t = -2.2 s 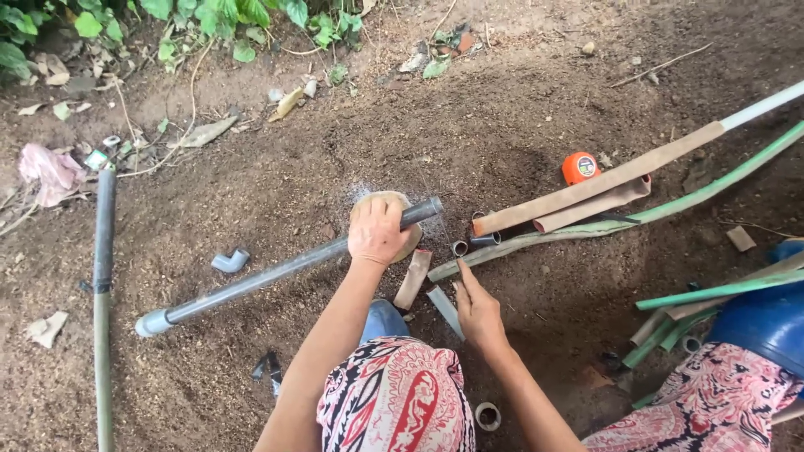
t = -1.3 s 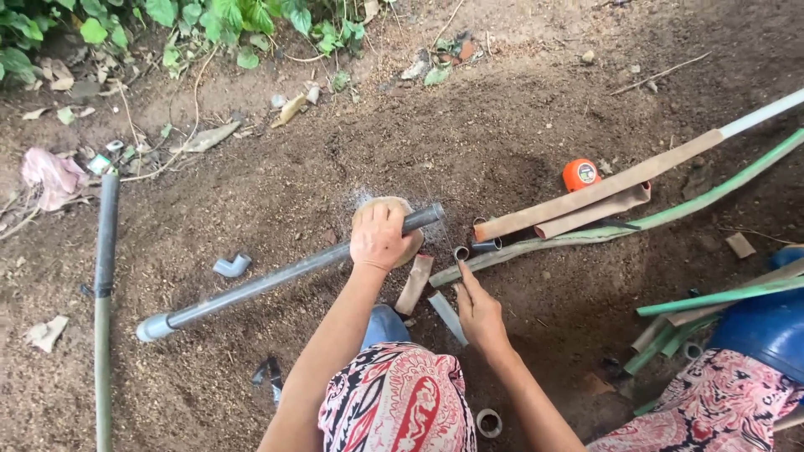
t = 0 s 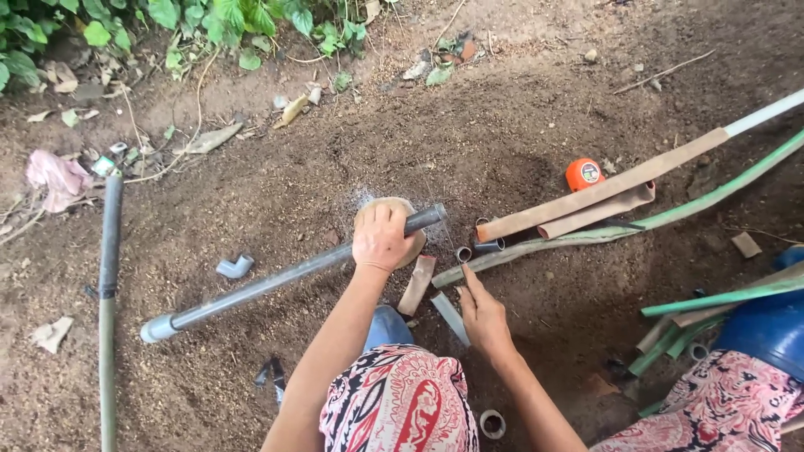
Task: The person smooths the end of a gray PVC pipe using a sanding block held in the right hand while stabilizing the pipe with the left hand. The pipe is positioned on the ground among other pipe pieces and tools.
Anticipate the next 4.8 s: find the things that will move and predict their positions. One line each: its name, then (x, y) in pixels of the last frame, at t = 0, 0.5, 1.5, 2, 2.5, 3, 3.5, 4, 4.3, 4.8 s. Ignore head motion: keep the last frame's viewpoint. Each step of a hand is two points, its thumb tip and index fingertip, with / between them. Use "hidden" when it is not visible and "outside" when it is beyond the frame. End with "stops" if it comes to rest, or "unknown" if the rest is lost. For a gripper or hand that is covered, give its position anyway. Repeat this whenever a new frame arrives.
right hand: (465, 294)/(465, 264) (465, 302)/(466, 273) (471, 313)/(473, 282) (470, 309)/(471, 282) (467, 301)/(468, 273) (465, 293)/(466, 264) (466, 287)/(466, 257) (464, 288)/(465, 258) (468, 301)/(469, 271) (465, 297)/(466, 268)

